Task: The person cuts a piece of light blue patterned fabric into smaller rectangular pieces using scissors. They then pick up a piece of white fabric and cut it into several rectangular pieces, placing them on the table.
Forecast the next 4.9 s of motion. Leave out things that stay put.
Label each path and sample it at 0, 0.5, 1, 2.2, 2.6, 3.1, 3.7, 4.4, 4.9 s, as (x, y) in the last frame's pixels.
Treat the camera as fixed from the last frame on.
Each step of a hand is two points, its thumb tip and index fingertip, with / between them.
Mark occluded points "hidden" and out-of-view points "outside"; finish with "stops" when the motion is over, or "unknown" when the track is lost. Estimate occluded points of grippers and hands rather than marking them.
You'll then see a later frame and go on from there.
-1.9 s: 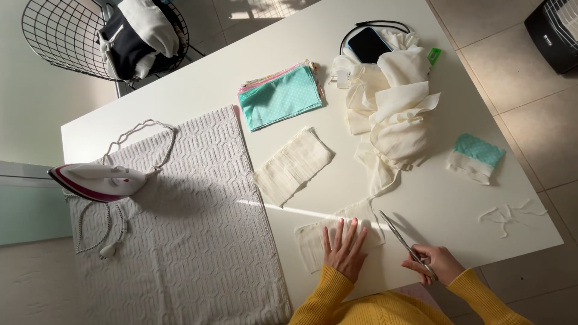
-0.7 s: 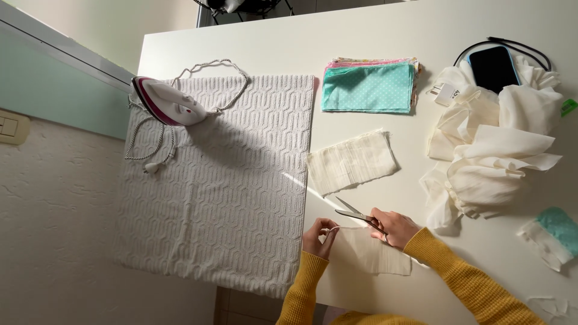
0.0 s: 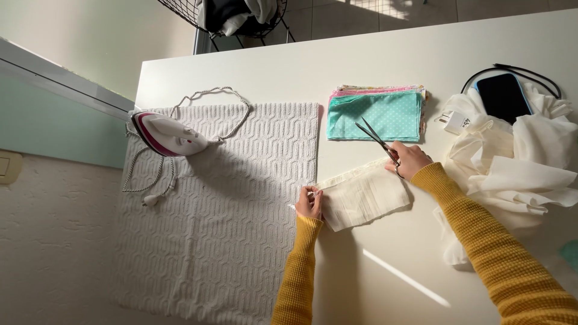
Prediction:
metal scissors: (384, 146) (388, 142) (492, 190) (440, 272) (417, 281) (482, 211) (531, 197) (455, 297) (456, 288)
long white fabric strip: (501, 181) (501, 181) (501, 181) (427, 288) (405, 302) (417, 266) (444, 282) (420, 263) (422, 260)
left hand: (320, 190)/(316, 191) (318, 192)/(316, 192) (378, 205)/(370, 176) outside outside (250, 293)/(247, 295) (249, 316)/(248, 317) (397, 324)/(406, 295) (392, 321)/(401, 296)
right hand: (385, 168)/(394, 154) (385, 162)/(398, 156) (461, 202)/(479, 199) (425, 282)/(443, 267) (419, 283)/(427, 278) (494, 238)/(504, 226) (534, 229)/(551, 210) (453, 321)/(464, 324) (453, 307)/(467, 312)

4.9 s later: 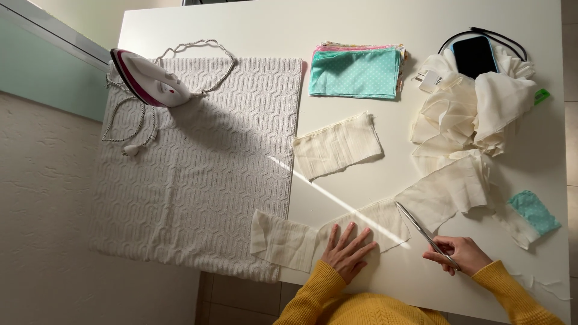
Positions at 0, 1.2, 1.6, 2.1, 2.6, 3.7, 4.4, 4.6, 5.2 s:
metal scissors: (426, 237) (374, 273) (354, 255) (352, 252) (359, 255) (389, 199) (350, 219) (369, 193) (393, 95)
long white fabric strip: (397, 209) (458, 175) stops
white fabric rectangle: hidden (296, 237) (304, 235) (305, 237) (324, 238) (350, 232) (355, 234) (350, 216) (343, 144)
left hand: (366, 266)/(375, 242) (320, 249)/(323, 226) (282, 217)/(266, 201) (267, 217)/(260, 205) (281, 237)/(281, 233) (309, 213)/(308, 212) (332, 226)/(328, 221) (320, 206)/(314, 201) (302, 140)/(295, 133)
right hand: (422, 252)/(435, 258) (368, 284)/(378, 289) (344, 271)/(353, 277) (341, 267)/(353, 273) (339, 265)/(356, 238) (377, 220)/(392, 216) (349, 226)/(350, 198) (370, 209)/(375, 199) (383, 121)/(392, 112)

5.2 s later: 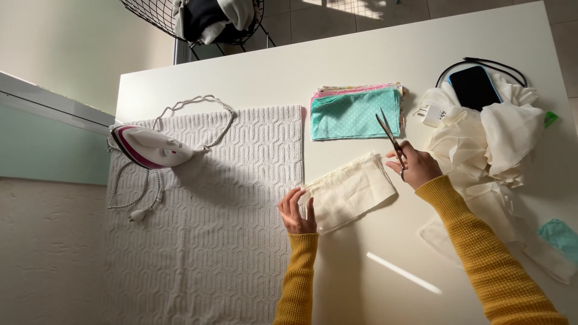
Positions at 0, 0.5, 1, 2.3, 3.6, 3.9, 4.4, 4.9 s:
metal scissors: (393, 142) outside (484, 302) (400, 265) (328, 313) (325, 311) (356, 291) (414, 253)
long white fabric strip: (474, 203) (465, 210) (429, 260) (437, 228) stops
white fabric rectangle: hidden hidden hidden (268, 297) (260, 298) (258, 298) outside (375, 310)
left hand: (308, 196)/(301, 191) (451, 256)/(443, 247) (289, 324)/(281, 308) (385, 301)/(379, 275) (291, 275)/(292, 267) (292, 283)/(286, 270) outside outside/(339, 316)
right hand: (387, 168)/(394, 159) (553, 270)/(567, 275) outside/(474, 315) (394, 286)/(406, 290) outside outside outside/(346, 312) (403, 280)/(415, 273)

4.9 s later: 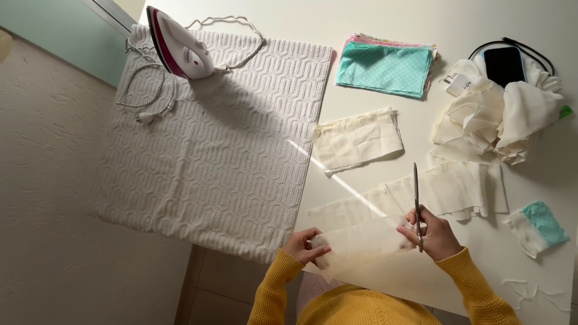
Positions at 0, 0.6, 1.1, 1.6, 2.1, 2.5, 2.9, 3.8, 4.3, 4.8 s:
metal scissors: (417, 208) (397, 184) (349, 194) (419, 106) (506, 155) (434, 266) (414, 264) (404, 257) (389, 233) (418, 211)
long white fabric strip: (465, 176) (465, 176) (465, 176) (465, 176) (468, 160) (461, 188) (400, 202) (435, 168) stops
white fabric rectangle: (363, 246) (359, 222) (355, 221) (370, 157) (361, 143) stops
left hand: (332, 251)/(328, 243) (321, 219)/(312, 217) (329, 217)/(325, 210) (341, 152)/(333, 139) (400, 205)/(390, 191) (319, 216)/(314, 202) (242, 218)/(234, 206) (359, 262)/(369, 238) (359, 265)/(370, 241) (371, 265)/(382, 240)
right hand: (398, 229)/(412, 226) (387, 205)/(402, 199) (354, 213)/(353, 198) (407, 131)/(419, 121) (472, 163)/(489, 164) (428, 284)/(426, 281) (409, 283)/(410, 281) (397, 275)/(402, 278) (379, 249)/(388, 256) (404, 227)/(408, 213)

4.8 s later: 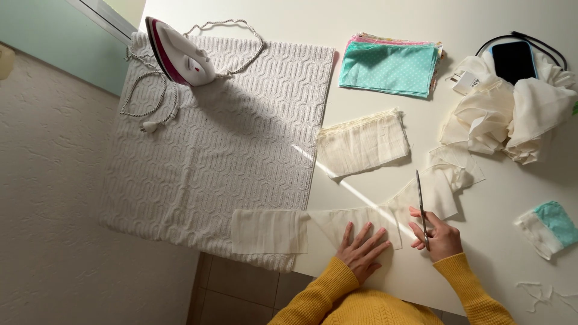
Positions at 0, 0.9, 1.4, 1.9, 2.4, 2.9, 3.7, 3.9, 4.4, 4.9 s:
metal scissors: (422, 209) (353, 254) (343, 242) (384, 232) (418, 181) (414, 173) (449, 170) (409, 193) (421, 218) (398, 196)
white fabric rectangle: (270, 232) (279, 224) (284, 226) (346, 247) (382, 222) (380, 216) (408, 209) (401, 211) (370, 224) (359, 230)
left hand: (378, 265)/(388, 240) (319, 220)/(316, 209) (322, 222)/(318, 216) (347, 247)/(342, 236) (356, 225)/(350, 222) (346, 221)/(337, 213) (375, 221)/(372, 213) (381, 212)/(379, 202) (350, 225)/(342, 206) (322, 216)/(317, 203)
right hand: (409, 226)/(412, 212) (347, 269)/(356, 275) (334, 258)/(344, 263) (356, 252)/(370, 249) (405, 200)/(420, 196) (403, 198)/(422, 192) (435, 187)/(454, 173) (398, 207)/(404, 179) (405, 234)/(414, 215) (388, 217)/(400, 210)

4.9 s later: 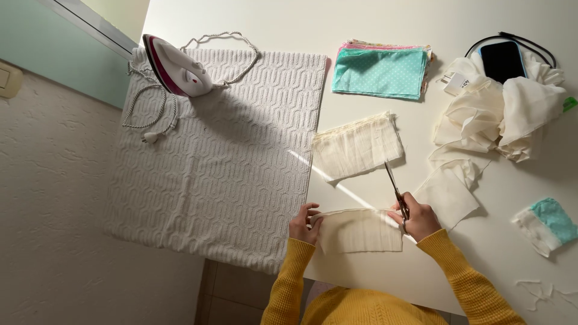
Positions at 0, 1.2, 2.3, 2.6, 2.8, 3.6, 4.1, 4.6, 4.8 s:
metal scissors: (397, 195) (402, 231) (397, 192) (391, 179) (386, 178) (394, 96) (473, 199) (411, 243) (469, 237)
long white fabric strip: (456, 172) (456, 172) (456, 172) (456, 172) (456, 172) (456, 172) (456, 172) (456, 172) (444, 179)
white fabric rectangle: (360, 230) (364, 231) (355, 227) (355, 223) (356, 223) (361, 147) (358, 141) (359, 147) (359, 147)
left hand: (323, 217)/(317, 205) (345, 226)/(346, 211) (320, 217)/(315, 216) (319, 214)/(310, 211) (321, 210)/(306, 201) (327, 143)/(320, 132) (393, 165)/(394, 132) (408, 197)/(403, 178) (396, 215)/(392, 207)
right hand: (389, 216)/(400, 209) (388, 243)/(392, 233) (390, 210)/(397, 208) (387, 200)/(395, 198) (381, 201)/(394, 189) (389, 120)/(400, 111) (452, 208)/(465, 209) (400, 252)/(404, 248) (446, 244)/(454, 247)

